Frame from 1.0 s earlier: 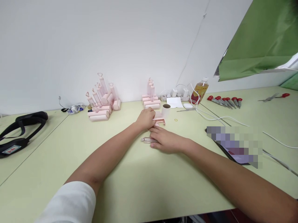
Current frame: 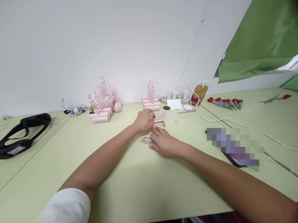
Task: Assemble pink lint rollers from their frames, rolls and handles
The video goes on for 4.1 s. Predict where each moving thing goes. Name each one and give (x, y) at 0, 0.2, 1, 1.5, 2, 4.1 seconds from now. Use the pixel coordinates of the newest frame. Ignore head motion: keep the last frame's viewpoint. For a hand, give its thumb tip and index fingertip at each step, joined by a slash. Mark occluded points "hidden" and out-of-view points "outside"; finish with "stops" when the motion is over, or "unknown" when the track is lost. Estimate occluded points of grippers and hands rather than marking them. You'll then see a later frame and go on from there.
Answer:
clear handle tube: (148, 141) (149, 138) (141, 145) (132, 134) (137, 138) (166, 117)
pink handle cap with loop: hidden hidden (148, 141) (166, 119) (171, 122) hidden
left hand: (152, 119)/(154, 119) (152, 127)/(152, 129) (145, 147)/(143, 146) (135, 137)/(136, 132) (135, 132)/(131, 129) (125, 103)/(122, 95)
right hand: (150, 144)/(151, 141) (149, 142)/(150, 139) (144, 141)/(152, 150) (165, 122)/(173, 127) (171, 121)/(172, 122) (167, 118)/(170, 121)

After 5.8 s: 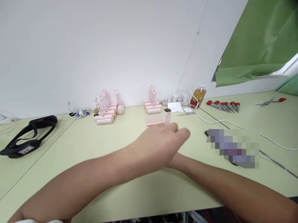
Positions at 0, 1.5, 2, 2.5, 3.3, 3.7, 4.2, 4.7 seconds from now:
pink lint roller frame with handle: hidden (174, 124) (155, 135) (149, 143) (141, 160) (142, 150) stops
white lint roll: hidden (164, 127) (145, 142) (139, 145) (141, 149) (142, 141) stops
round pink roll end cap: hidden (167, 124) (146, 135) (140, 136) hidden hidden hidden hidden
left hand: (171, 142)/(181, 138) (135, 128)/(137, 119) (156, 150)/(157, 139) (150, 151)/(150, 147) (146, 156)/(145, 151) (144, 143)/(141, 140) stops
right hand: (151, 145)/(151, 137) (179, 115)/(176, 120) (162, 131)/(161, 133) (160, 136)/(155, 138) (147, 151)/(152, 145) (148, 142)/(153, 139) (149, 143)/(154, 140) (149, 143)/(155, 140)

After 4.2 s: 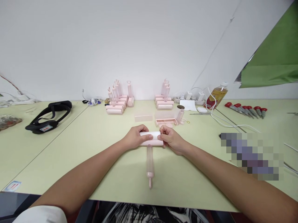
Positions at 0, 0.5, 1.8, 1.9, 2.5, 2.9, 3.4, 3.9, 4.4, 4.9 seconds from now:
pink lint roller frame with handle: (150, 144) (150, 144) (150, 147) (150, 147) (155, 149) (155, 148) (155, 146) (157, 144) (154, 154) (152, 154)
white lint roll: (150, 135) (151, 135) (149, 137) (149, 137) (154, 139) (154, 138) (153, 135) (155, 133) (159, 131) (154, 132)
left hand: (153, 137)/(148, 135) (152, 136)/(148, 135) (151, 141)/(150, 136) (151, 140)/(149, 136) (154, 138)/(152, 137) (154, 137)/(152, 137) (152, 140)/(148, 129) (151, 140)/(149, 129) (145, 148)/(149, 140) (145, 135)/(147, 132)
right hand: (157, 137)/(162, 135) (157, 137)/(163, 136) (158, 139)/(162, 139) (158, 138)/(162, 138) (157, 133)/(166, 138) (159, 130)/(166, 137) (163, 133)/(159, 129) (165, 130)/(161, 127) (169, 127)/(165, 124) (165, 130)/(161, 127)

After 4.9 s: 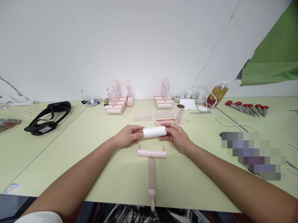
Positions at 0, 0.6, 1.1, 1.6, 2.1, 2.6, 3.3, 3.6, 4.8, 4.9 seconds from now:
white lint roll: (154, 132) (151, 135) (150, 136) (150, 133) (148, 133) (148, 133) (148, 139) (148, 139) (127, 113) (127, 113)
round pink roll end cap: (142, 133) (138, 134) (138, 136) (138, 132) (135, 129) (133, 130) (135, 130) (141, 130) stops
round pink roll end cap: (166, 131) (163, 135) (163, 136) (163, 133) (163, 132) (161, 131) (157, 127) (148, 131) (150, 132) (150, 132)
left hand: (144, 135)/(146, 132) (140, 135)/(143, 133) (140, 136)/(142, 134) (138, 132)/(141, 128) (139, 134)/(140, 126) (140, 135)/(139, 129) (134, 133)/(139, 128) (134, 133)/(141, 130) (127, 112)/(125, 106) (128, 111)/(124, 105)
right hand: (164, 129)/(161, 126) (161, 134)/(159, 131) (160, 136)/(159, 132) (162, 132)/(160, 128) (161, 133)/(161, 127) (162, 132)/(160, 128) (158, 125)/(154, 123) (149, 126)/(147, 129) (163, 139)/(160, 141) (163, 141)/(160, 142)

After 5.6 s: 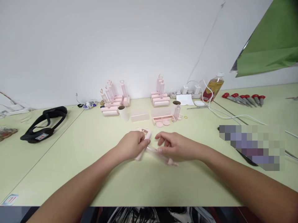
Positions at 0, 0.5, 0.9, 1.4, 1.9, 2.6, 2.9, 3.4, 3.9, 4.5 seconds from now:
pink lint roller frame with handle: (145, 146) (155, 150) (154, 150) (155, 154) (153, 146) (145, 138) (147, 148) (129, 167) (137, 162) (140, 162)
thin metal tool: (196, 108) (196, 108) (196, 108) (196, 108) (196, 108) (183, 120) (174, 129) (149, 154) (145, 159) (149, 160)
left hand: (150, 140)/(141, 147) (154, 137)/(156, 138) (159, 149)/(162, 146) (161, 153)/(163, 152) (157, 144)/(159, 142) (150, 137)/(154, 137) (152, 147)/(148, 146) (138, 145)/(141, 149) (142, 140)/(141, 146) (146, 142)/(140, 152)
right hand: (159, 151)/(155, 141) (161, 147)/(154, 152) (161, 150)/(157, 159) (164, 150)/(160, 161) (172, 147)/(162, 136) (191, 116)/(191, 116) (191, 122)/(191, 122) (157, 159)/(155, 165) (154, 162)/(144, 161) (155, 162)/(161, 171)

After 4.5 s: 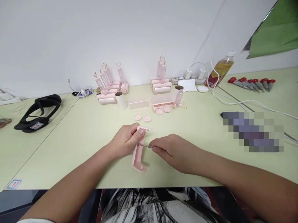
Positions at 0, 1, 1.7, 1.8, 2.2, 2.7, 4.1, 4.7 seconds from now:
right hand: (154, 149)/(160, 157) (154, 147)/(162, 156) (155, 145)/(160, 153) (155, 145)/(161, 154) (154, 146)/(160, 155) (154, 145)/(154, 152) (154, 145)/(159, 153) (153, 145)/(153, 153)

